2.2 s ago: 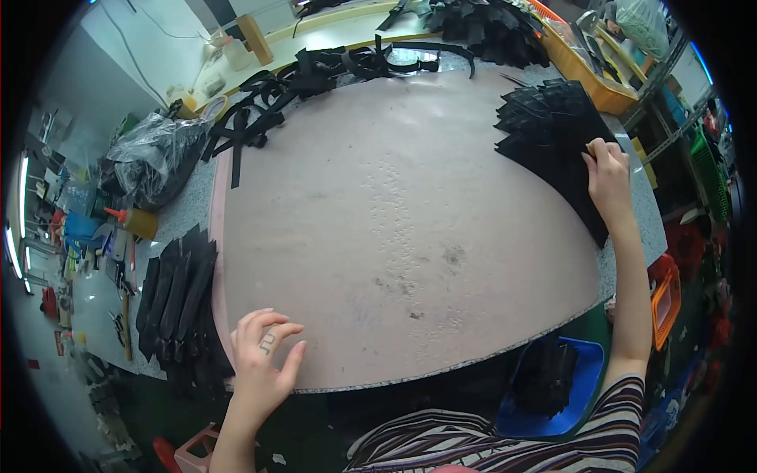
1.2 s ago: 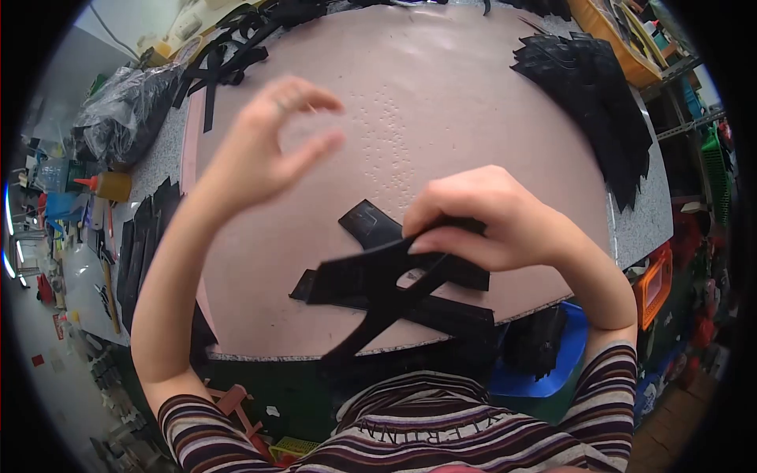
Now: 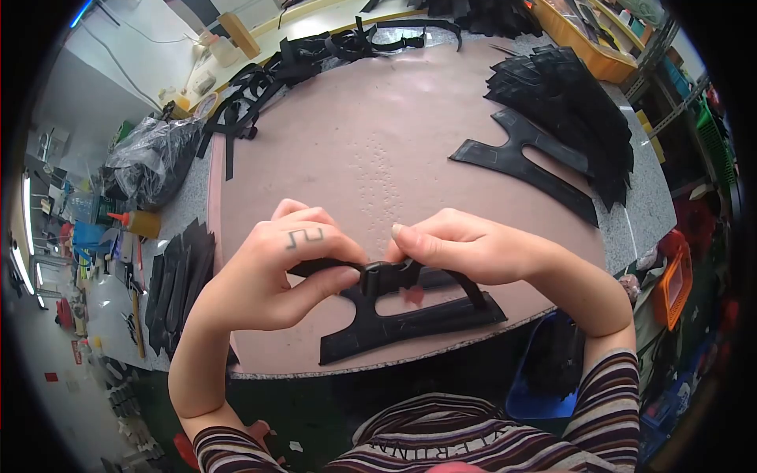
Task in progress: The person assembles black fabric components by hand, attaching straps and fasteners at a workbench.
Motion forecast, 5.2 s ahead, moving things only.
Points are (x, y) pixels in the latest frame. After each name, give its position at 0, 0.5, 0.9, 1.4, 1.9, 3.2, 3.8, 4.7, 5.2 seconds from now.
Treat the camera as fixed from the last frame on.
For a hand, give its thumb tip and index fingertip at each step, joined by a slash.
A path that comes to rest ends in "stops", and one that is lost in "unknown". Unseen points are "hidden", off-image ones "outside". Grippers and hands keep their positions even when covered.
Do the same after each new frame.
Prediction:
black strap with buckle: (384, 278) (376, 352) (370, 348) (397, 391) (382, 329) (415, 320) (424, 317) (386, 324) (381, 339)
left hand: (344, 278)/(350, 268) (345, 350)/(343, 344) (339, 341)/(344, 337) (378, 407)/(378, 392) (371, 339)/(358, 326) (376, 351)/(402, 324) (420, 360)/(434, 321) (332, 339)/(328, 317) (347, 360)/(338, 355)
right hand: (394, 248)/(388, 282) (416, 374)/(416, 359) (404, 362)/(416, 354) (421, 390)/(430, 387) (419, 326)/(433, 322) (489, 306)/(499, 312) (493, 302)/(502, 295) (460, 335)/(469, 320) (410, 347)/(413, 336)

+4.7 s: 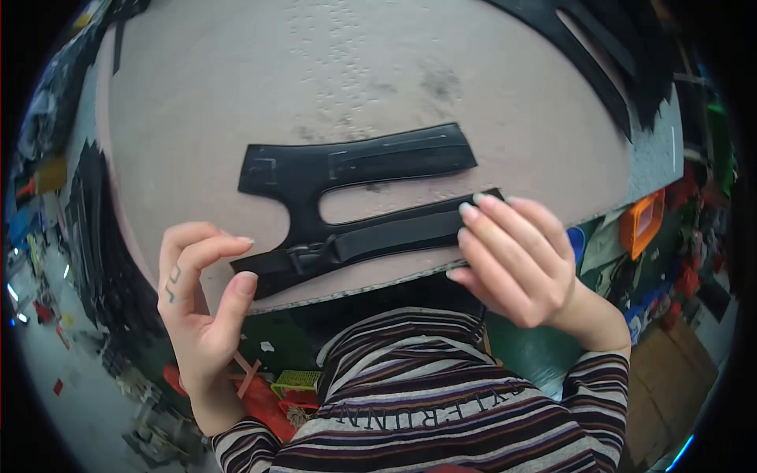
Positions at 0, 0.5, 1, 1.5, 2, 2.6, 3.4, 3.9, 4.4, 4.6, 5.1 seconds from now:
black H-shaped fabric panel: (313, 203) (313, 203) (313, 203) (313, 203) (313, 203) (175, 257) (101, 245) stops
black H-shaped fabric panel: (574, 41) (574, 41) (574, 41) (574, 41) (574, 41) (574, 41) (296, 192) (302, 214) (294, 208) stops
black strap with buckle: (337, 248) (332, 265) (324, 254) (317, 253) (322, 252) (181, 272) hidden hidden hidden hidden hidden
black strap with buckle: hidden hidden hidden hidden hidden hidden hidden hidden (299, 80) (323, 339) (359, 363)
left hand: (255, 281)/(241, 245) (285, 304)/(270, 299) (283, 267)/(269, 276) (252, 285)/(246, 294) (267, 313)/(252, 278) (92, 289)/(78, 257) outside unknown
right hand: (459, 262)/(475, 238) (378, 273)/(382, 257) (348, 301)/(332, 293) (309, 316)/(298, 278) (322, 286)/(280, 264) (407, 297)/(396, 275) (370, 270)/(327, 246) (381, 173)/(354, 121) (319, 43)/(227, 108) (343, 363)/(352, 362) (404, 374)/(380, 337)

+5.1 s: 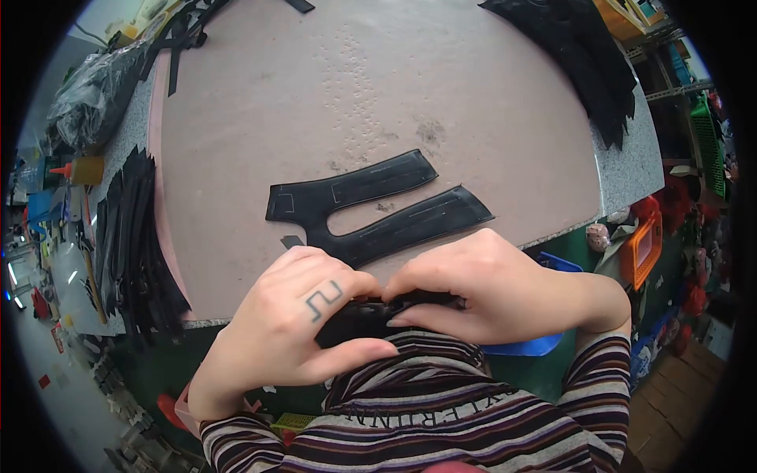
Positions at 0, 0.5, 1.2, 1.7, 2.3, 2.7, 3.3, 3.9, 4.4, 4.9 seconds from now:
black strap with buckle: (373, 315) (374, 292) (370, 292) (367, 311) (373, 367) (343, 252) (342, 252) (375, 236) (379, 234) (364, 239)
left hand: (385, 329)/(367, 295) (369, 312)/(363, 282) (370, 307)/(363, 291) (367, 339)/(359, 306) (357, 384)/(362, 363) (328, 273)/(315, 255) (325, 276)/(311, 252) (345, 274)/(364, 243) (345, 274)/(360, 244) (336, 277)/(340, 237)
right hand: (407, 325)/(389, 291) (407, 302)/(386, 266) (409, 293)/(389, 256) (413, 303)/(389, 266) (391, 376)/(406, 365) (391, 238)/(410, 232) (393, 238)/(409, 231) (460, 213)/(476, 217) (461, 215)/(466, 200) (449, 270)/(453, 214)

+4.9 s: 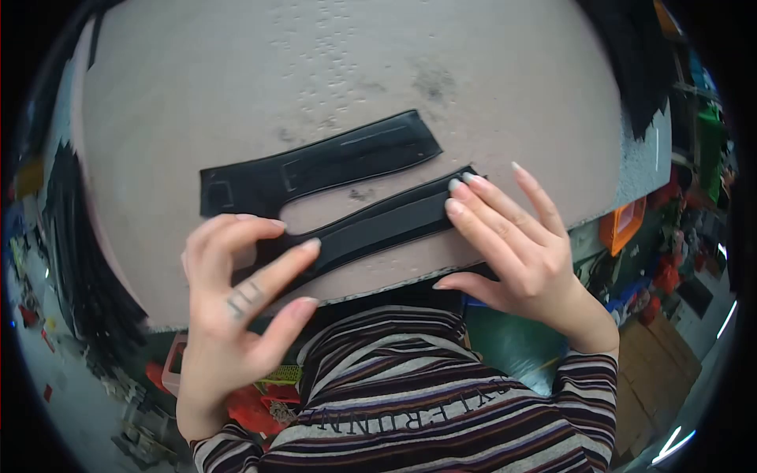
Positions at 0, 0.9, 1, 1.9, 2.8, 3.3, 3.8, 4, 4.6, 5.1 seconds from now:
black H-shaped fabric panel: (274, 207) (274, 207) (274, 207) (274, 207) (74, 246) (70, 241) (77, 262) stops
black H-shaped fabric panel: hidden hidden hidden hidden hidden outside (281, 192) (261, 225) (255, 220) (255, 220)
black strap with buckle: (331, 245) (298, 266) (295, 267) (293, 267) hidden hidden hidden hidden hidden hidden
black strap with buckle: hidden hidden hidden hidden hidden hidden hidden hidden (241, 222) (315, 362)
left hand: (297, 299)/(297, 248) (257, 289)/(251, 300) (258, 285)/(250, 299) (276, 336)/(235, 301) (41, 326)/(37, 311) (80, 318)/(64, 304) (122, 46)/(120, 22) outside (120, 208)/(121, 86) (307, 381)/(274, 354)
right hand: (445, 279)/(457, 206) (325, 310)/(293, 276) (322, 312)/(294, 278) (285, 291)/(255, 280) (448, 276)/(455, 257) (632, 42)/(642, 27) (360, 268)/(324, 239) (344, 310)/(306, 278) (341, 310)/(331, 272) (377, 365)/(377, 344)

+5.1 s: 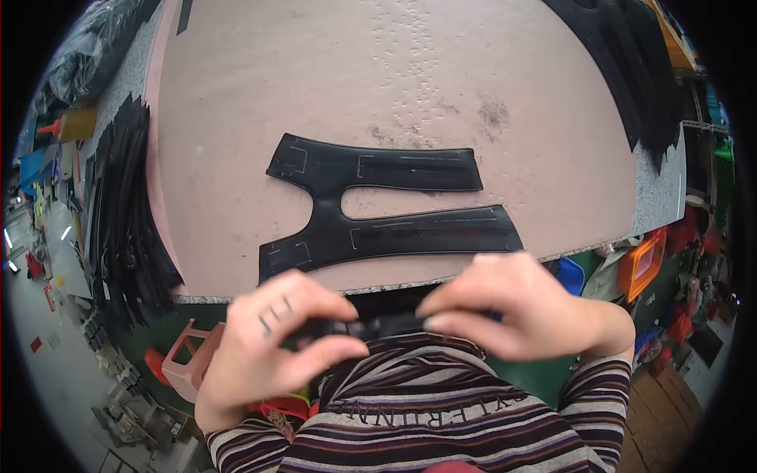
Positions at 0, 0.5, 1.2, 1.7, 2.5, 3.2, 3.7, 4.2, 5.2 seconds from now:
black H-shaped fabric panel: (334, 203) (334, 203) (334, 203) (334, 203) (334, 203) (334, 203) (334, 203) (334, 203) (356, 199)
black strap with buckle: (378, 326) (349, 241) (349, 239) (391, 234) (401, 236) (348, 249) (340, 246) (339, 244) (346, 248)
left hand: (363, 348)/(340, 315) (332, 254)/(316, 234) (353, 261)/(380, 245) (343, 267)/(382, 236) (355, 275)/(385, 235) (304, 280)/(288, 258) (296, 256)/(280, 241) (266, 266)/(259, 274) (321, 182)/(295, 143)
right hand: (438, 331)/(438, 314) (415, 240)/(437, 237) (418, 233)/(444, 231) (502, 231)/(515, 241) (472, 290)/(479, 247) (384, 289)/(389, 257) (363, 297)/(351, 256) (322, 317)/(306, 264) (337, 330)/(304, 283)

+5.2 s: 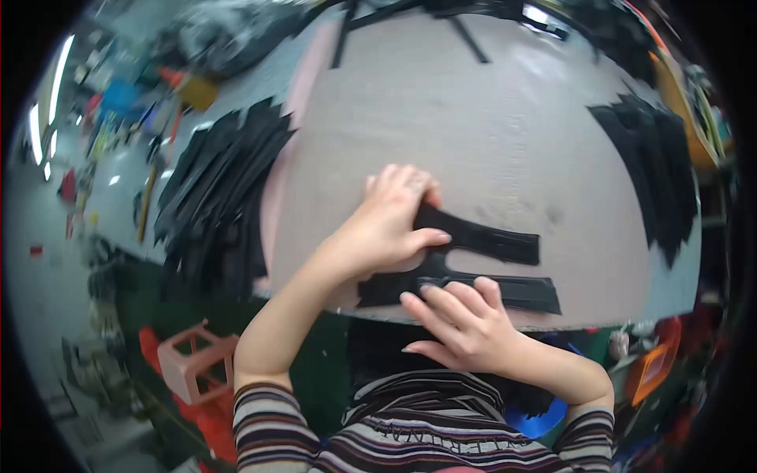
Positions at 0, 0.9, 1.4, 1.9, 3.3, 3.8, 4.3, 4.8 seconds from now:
black H-shaped fabric panel: (440, 257) (211, 184) stops
black H-shaped fabric panel: (639, 160) (522, 187) (468, 248) stops
black strap with buckle: hidden hidden outside (521, 107) (485, 310) (484, 330) (481, 333) (456, 412)
left hand: (435, 233)/(426, 200) (393, 112)/(394, 106) outside (520, 138)/(531, 95) (480, 329)/(479, 303) (474, 341)/(471, 329) (476, 352)/(474, 338) (436, 428)/(445, 409)
right hand: (412, 347)/(408, 300) (550, 249)/(549, 224) (514, 295)/(512, 270) (552, 171)/(552, 124) (512, 332)/(514, 319) (514, 339)/(519, 332) (510, 341)/(511, 336) (475, 419)/(484, 412)

